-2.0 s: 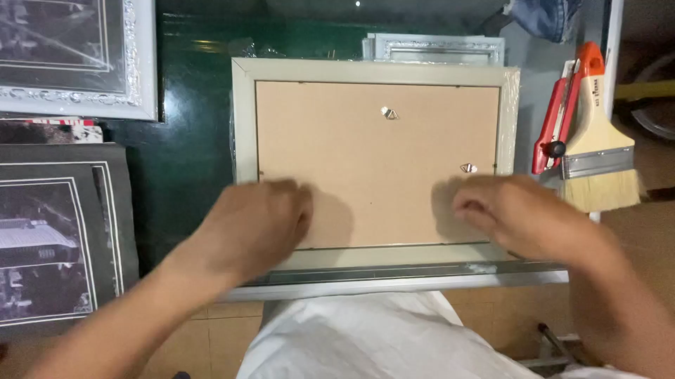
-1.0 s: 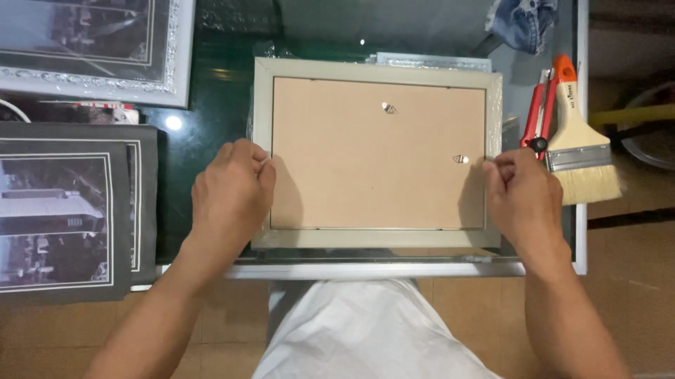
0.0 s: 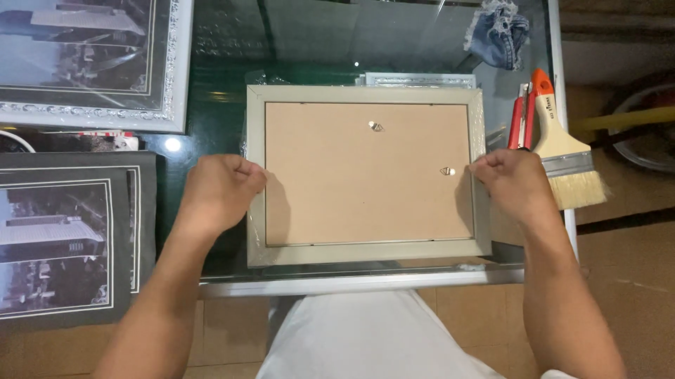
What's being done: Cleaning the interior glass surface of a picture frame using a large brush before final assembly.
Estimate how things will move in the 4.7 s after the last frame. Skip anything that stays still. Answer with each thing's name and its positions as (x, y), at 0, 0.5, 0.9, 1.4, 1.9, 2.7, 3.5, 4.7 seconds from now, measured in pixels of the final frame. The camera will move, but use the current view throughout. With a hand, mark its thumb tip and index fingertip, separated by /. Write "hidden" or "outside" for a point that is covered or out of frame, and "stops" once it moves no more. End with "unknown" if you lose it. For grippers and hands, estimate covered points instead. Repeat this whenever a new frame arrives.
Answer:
left hand: (257, 181)/(260, 181) (294, 98)/(296, 90) (290, 94)/(291, 91) (288, 96)/(288, 91) (297, 231)/(303, 230) (293, 179)/(291, 178) (362, 141)/(365, 115) (266, 90)/(290, 78)
right hand: (479, 172)/(474, 171) (443, 90)/(446, 94) (437, 99)/(439, 97) (445, 113)/(441, 111) (440, 230)/(438, 231) (466, 182)/(457, 170) (437, 81)/(423, 92) (397, 125)/(390, 126)

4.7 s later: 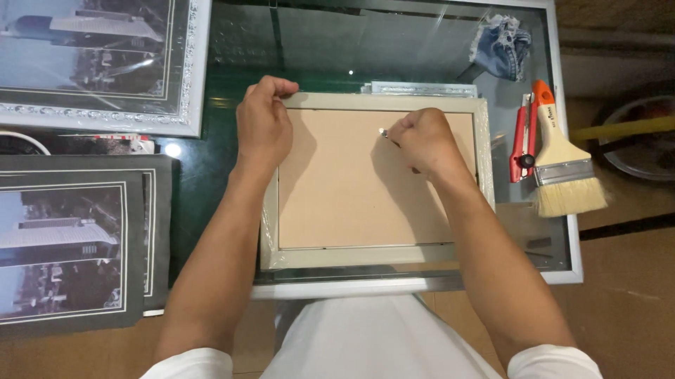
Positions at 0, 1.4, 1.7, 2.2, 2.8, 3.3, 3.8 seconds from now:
brown backing board with metal hangers: (377, 178) (381, 178) (383, 177) (403, 169) (410, 174) (400, 171) (417, 178)
left hand: (273, 105)/(296, 94) (312, 114)/(310, 95) (313, 99)/(309, 92) (318, 115)/(306, 113) (319, 116)/(306, 115) (306, 134)/(296, 98) (310, 203)/(307, 181)
right hand: (398, 138)/(392, 139) (394, 138)/(388, 149) (401, 131)/(394, 136) (431, 136)/(460, 103) (428, 129)/(440, 118) (475, 195)/(488, 172) (493, 198)/(508, 188)

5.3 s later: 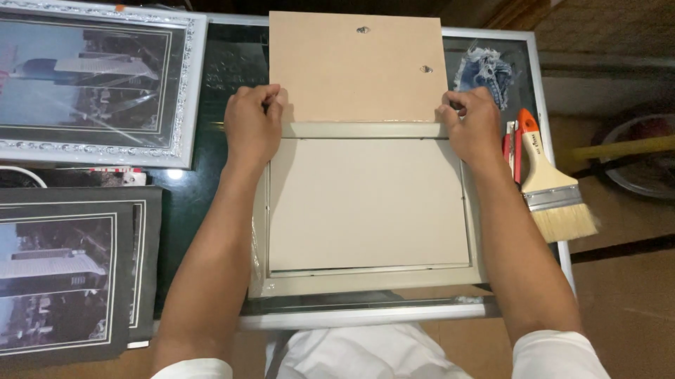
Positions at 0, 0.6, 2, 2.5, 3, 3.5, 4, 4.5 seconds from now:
gray-white paper insert sheet: (368, 202) (368, 202) (374, 177) (627, 268) (438, 361) hidden hidden hidden
left hand: (279, 104)/(278, 92) (275, 202)/(245, 141) (276, 188)/(270, 178) (261, 162)/(258, 141) (261, 166)/(258, 143) (256, 160)/(255, 139) (256, 159)/(253, 135) (256, 112)/(247, 129)
right hand: (444, 110)/(448, 96) (496, 142)/(477, 130) (480, 166)/(480, 170) (659, 302)/(663, 298) (450, 368)/(443, 372) (416, 312)/(415, 313) (483, 329)/(480, 326) (590, 225)/(621, 206)

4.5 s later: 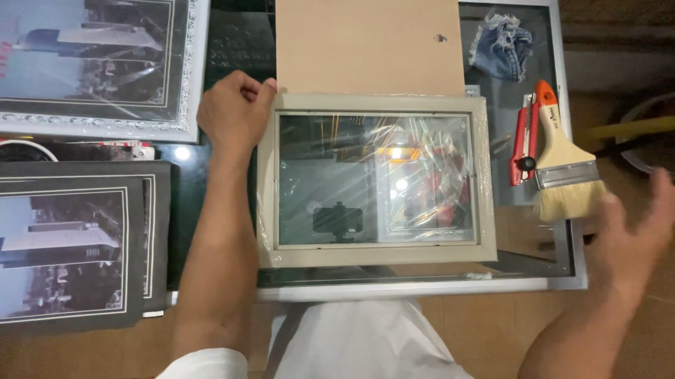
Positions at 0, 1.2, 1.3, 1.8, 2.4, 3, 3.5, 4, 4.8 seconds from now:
large paintbrush with orange-tipped handle: (561, 154) (329, 104) (324, 103) (517, 122) (324, 165) (589, 191) (322, 224) (567, 218) (510, 51)
left hand: (267, 85)/(257, 102) (272, 88)/(261, 105) (270, 87)/(260, 105) (271, 87)/(262, 105) (272, 87)/(264, 103) (276, 87)/(266, 102) (277, 87)/(266, 103) (279, 89)/(267, 103) (285, 98)/(268, 100)
right hand: (607, 205)/(641, 187) (322, 107)/(323, 71) (322, 104)/(321, 71) (513, 114)/(510, 109) (311, 165)/(319, 131) (603, 179)/(614, 164) (316, 232)/(324, 193) (548, 219)/(567, 202) (492, 74)/(498, 55)

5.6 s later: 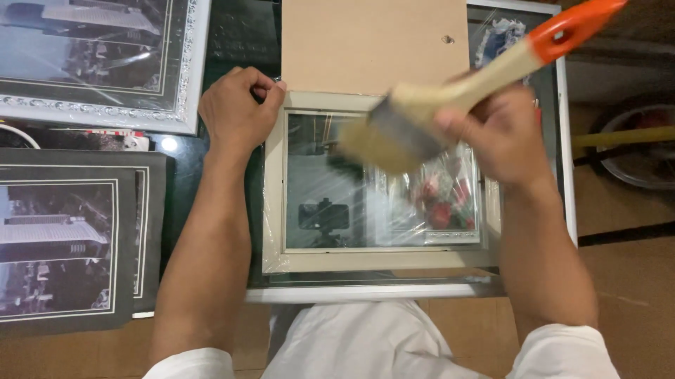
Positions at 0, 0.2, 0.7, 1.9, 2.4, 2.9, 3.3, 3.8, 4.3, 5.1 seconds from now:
large paintbrush with orange-tipped handle: (454, 103) (383, 243) (383, 119) (365, 202) (341, 167) (383, 203) (441, 132) (487, 100) (486, 64) (472, 194)
left hand: (278, 87)/(270, 99) (280, 86)/(271, 97) (279, 86)/(271, 99) (343, 225)/(380, 161) (347, 180)/(357, 158) (388, 218)/(390, 201) (447, 165)/(437, 151) (482, 133)/(482, 119) (488, 94)/(474, 94) (478, 203)/(467, 185)
right hand: (439, 132)/(435, 111) (391, 246)/(411, 236) (386, 115)/(380, 104) (364, 225)/(394, 228) (460, 118)/(456, 103) (464, 106)/(459, 104) (485, 102)/(466, 105) (516, 86)/(487, 106) (516, 85)/(482, 94) (542, 81)/(486, 82)

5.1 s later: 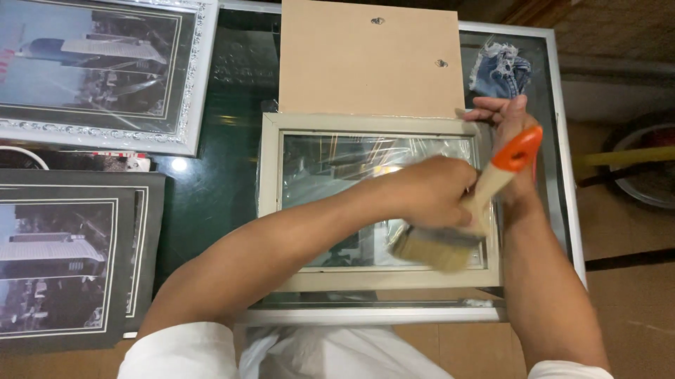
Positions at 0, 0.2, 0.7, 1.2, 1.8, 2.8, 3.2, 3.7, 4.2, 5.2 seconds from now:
large paintbrush with orange-tipped handle: (464, 211) (467, 106) (419, 106) (383, 180) (364, 152) (307, 190) (313, 194) (346, 172) (366, 147) (407, 134)
left hand: (470, 219)/(460, 201) (456, 111)/(468, 97) (402, 125)/(416, 115) (378, 189)/(368, 175) (358, 166)/(347, 156) (309, 192)/(308, 180) (314, 193)/(315, 184) (338, 181)/(336, 171) (363, 166)/(367, 151) (413, 161)/(403, 154)
right hand: (529, 98)/(476, 100) (520, 96)/(481, 100) (515, 95)/(477, 101) (514, 94)/(475, 98) (511, 95)/(479, 99) stops

